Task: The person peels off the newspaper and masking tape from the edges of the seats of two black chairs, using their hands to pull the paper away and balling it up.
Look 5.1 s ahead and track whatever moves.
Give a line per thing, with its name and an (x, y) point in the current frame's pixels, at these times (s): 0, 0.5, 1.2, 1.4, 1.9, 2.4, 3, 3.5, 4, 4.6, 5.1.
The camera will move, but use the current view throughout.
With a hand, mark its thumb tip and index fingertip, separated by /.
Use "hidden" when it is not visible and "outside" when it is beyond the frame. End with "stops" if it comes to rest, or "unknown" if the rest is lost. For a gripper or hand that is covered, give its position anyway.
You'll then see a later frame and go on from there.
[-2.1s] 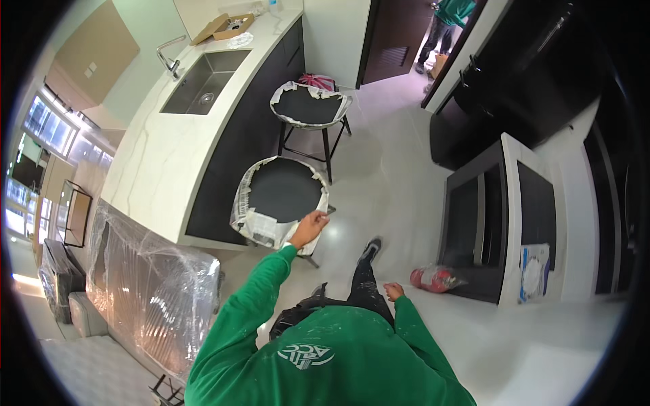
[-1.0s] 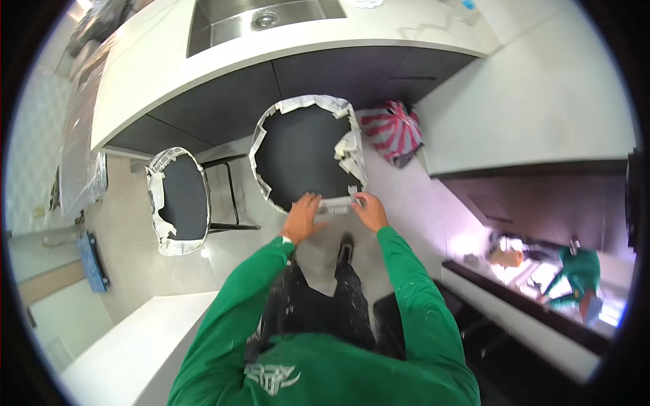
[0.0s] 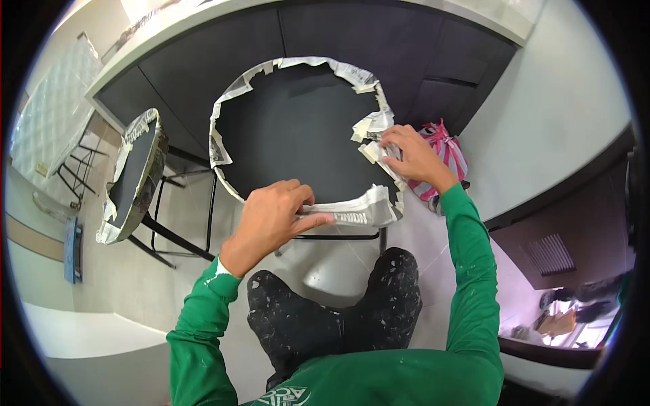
torn newspaper sheet: (343, 212) (344, 199) (332, 199) (352, 200) (325, 195) (322, 193) (306, 197) (313, 212) (303, 211) (304, 211) (314, 191)
left hand: (328, 219)/(306, 204) (316, 217)/(293, 207) (317, 200)/(293, 185) (355, 208)/(338, 167) (358, 195)/(352, 185) (360, 186)/(338, 176) (405, 207)/(395, 204) (354, 254)/(356, 250) (343, 252)/(341, 248) (329, 257)/(324, 254) (362, 230)/(323, 190)
right hand: (387, 159)/(385, 148) (370, 147)/(374, 143) (404, 140)/(402, 136) (404, 157)/(405, 144) (386, 182)/(383, 162) (389, 182)/(386, 178) (385, 191)/(385, 185) (385, 191)/(386, 187) (386, 191)/(385, 188) (339, 229)/(339, 197) (337, 196)/(335, 189)

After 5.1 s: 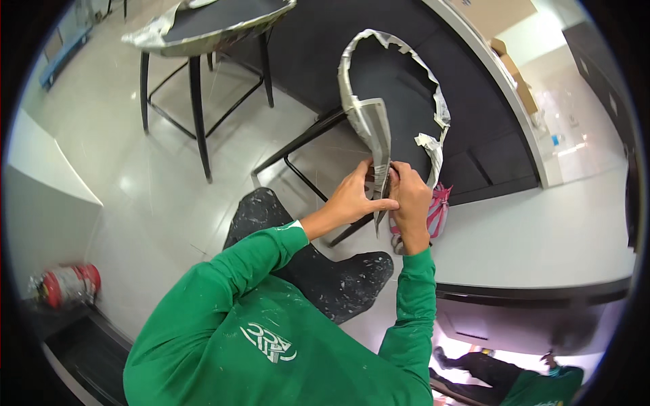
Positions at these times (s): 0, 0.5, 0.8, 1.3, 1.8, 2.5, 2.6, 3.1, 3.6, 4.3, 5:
torn newspaper sheet: (379, 152) (395, 145) (396, 139) (376, 166) (384, 185) (405, 133) (408, 123) (428, 105) (428, 104) (441, 115) (433, 121)
left hand: (396, 207)/(377, 158) (378, 167)/(377, 166) (383, 159)/(381, 151) (361, 131)/(365, 120) (368, 152)/(371, 143) (385, 85)/(389, 78) (392, 79)/(394, 72) (414, 75)/(414, 64) (425, 70)/(423, 61) (421, 81)/(434, 64) (429, 78)/(427, 63)
right hand: (391, 170)/(394, 164) (410, 155)/(414, 154) (407, 152)/(412, 150) (388, 166)/(393, 163) (393, 184)/(398, 182) (416, 128)/(420, 126) (421, 120)/(423, 119) (417, 165)/(449, 151) (407, 140)/(410, 131) (458, 162)/(465, 153) (457, 155)/(459, 152)

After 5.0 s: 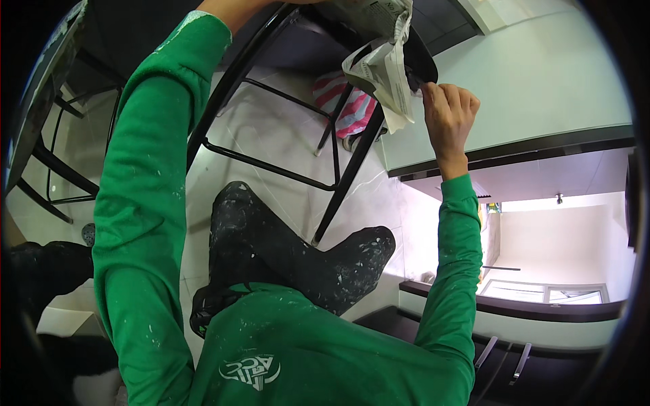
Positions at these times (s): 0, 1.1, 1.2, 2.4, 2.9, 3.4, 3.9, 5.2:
torn newspaper sheet: (386, 59) (366, 35) (368, 37) (348, 19) hidden hidden hidden hidden
right hand: (424, 89)/(428, 86) (411, 102)/(416, 98) (404, 108)/(409, 106) (356, 54)/(351, 50) unknown

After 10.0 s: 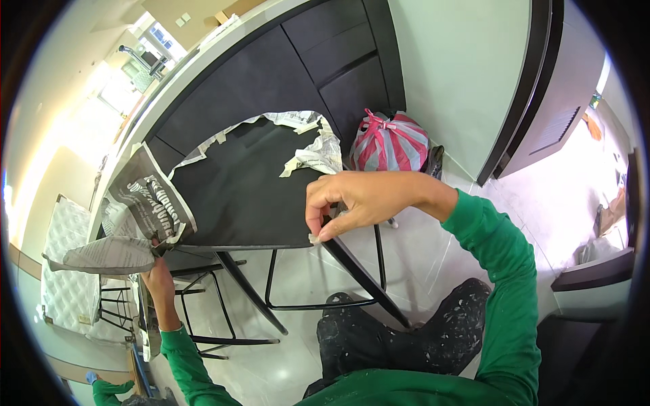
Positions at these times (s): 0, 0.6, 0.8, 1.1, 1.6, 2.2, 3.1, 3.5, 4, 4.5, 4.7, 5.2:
torn newspaper sheet: (134, 218) (139, 252) (142, 255) (149, 262) (153, 252) (157, 242) hidden hidden hidden (183, 238) (188, 256) (189, 276)
strip of masking tape: (315, 240) (318, 265) (322, 267) (322, 270) (322, 268) (329, 256) (317, 231) (275, 252) (270, 337) (343, 291) (328, 312) (356, 349)
left hand: (157, 252)/(149, 239) (166, 262)/(153, 254) (179, 266)/(162, 259) (175, 265)/(166, 256) (178, 258)/(169, 249) (177, 246)/(163, 235) (184, 213)/(170, 205) (184, 209)/(159, 198) (192, 224)/(174, 212) (209, 257)/(206, 249) (218, 279)/(212, 267) (198, 283)/(192, 275)
right hand: (322, 242)/(321, 235) (326, 267)/(311, 258) (326, 266)/(321, 261) (327, 267)/(328, 263) (329, 267)/(323, 261) (336, 257)/(334, 245) (334, 250)/(336, 252) (288, 273)/(293, 272) (290, 350)/(295, 349) (369, 290)/(361, 280) (348, 304)/(343, 301) (378, 333)/(372, 332)

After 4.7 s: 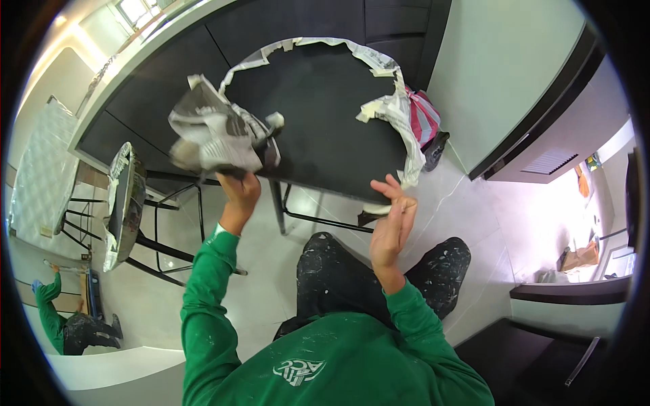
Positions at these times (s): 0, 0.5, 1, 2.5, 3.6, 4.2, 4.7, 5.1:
torn newspaper sheet: (218, 130) (203, 159) (214, 157) (294, 77) (486, 297) (391, 217) (432, 270) (364, 256)
strip of masking tape: (374, 211) (404, 248) (355, 188) (286, 154) (273, 137) hidden hidden hidden
left hand: (242, 165)/(243, 149) (211, 168)/(205, 159) (217, 172)/(222, 156) (275, 82)/(274, 93) (425, 300)/(444, 266) (341, 247)/(341, 203) (403, 260)/(412, 243) (362, 236)/(362, 239)
right hand: (398, 204)/(392, 202) (434, 227)/(423, 230) (373, 106)/(355, 104) (274, 143)/(287, 132) (263, 134)/(275, 122) (476, 269)/(459, 264) (453, 242)/(460, 245) (380, 257)/(385, 252)

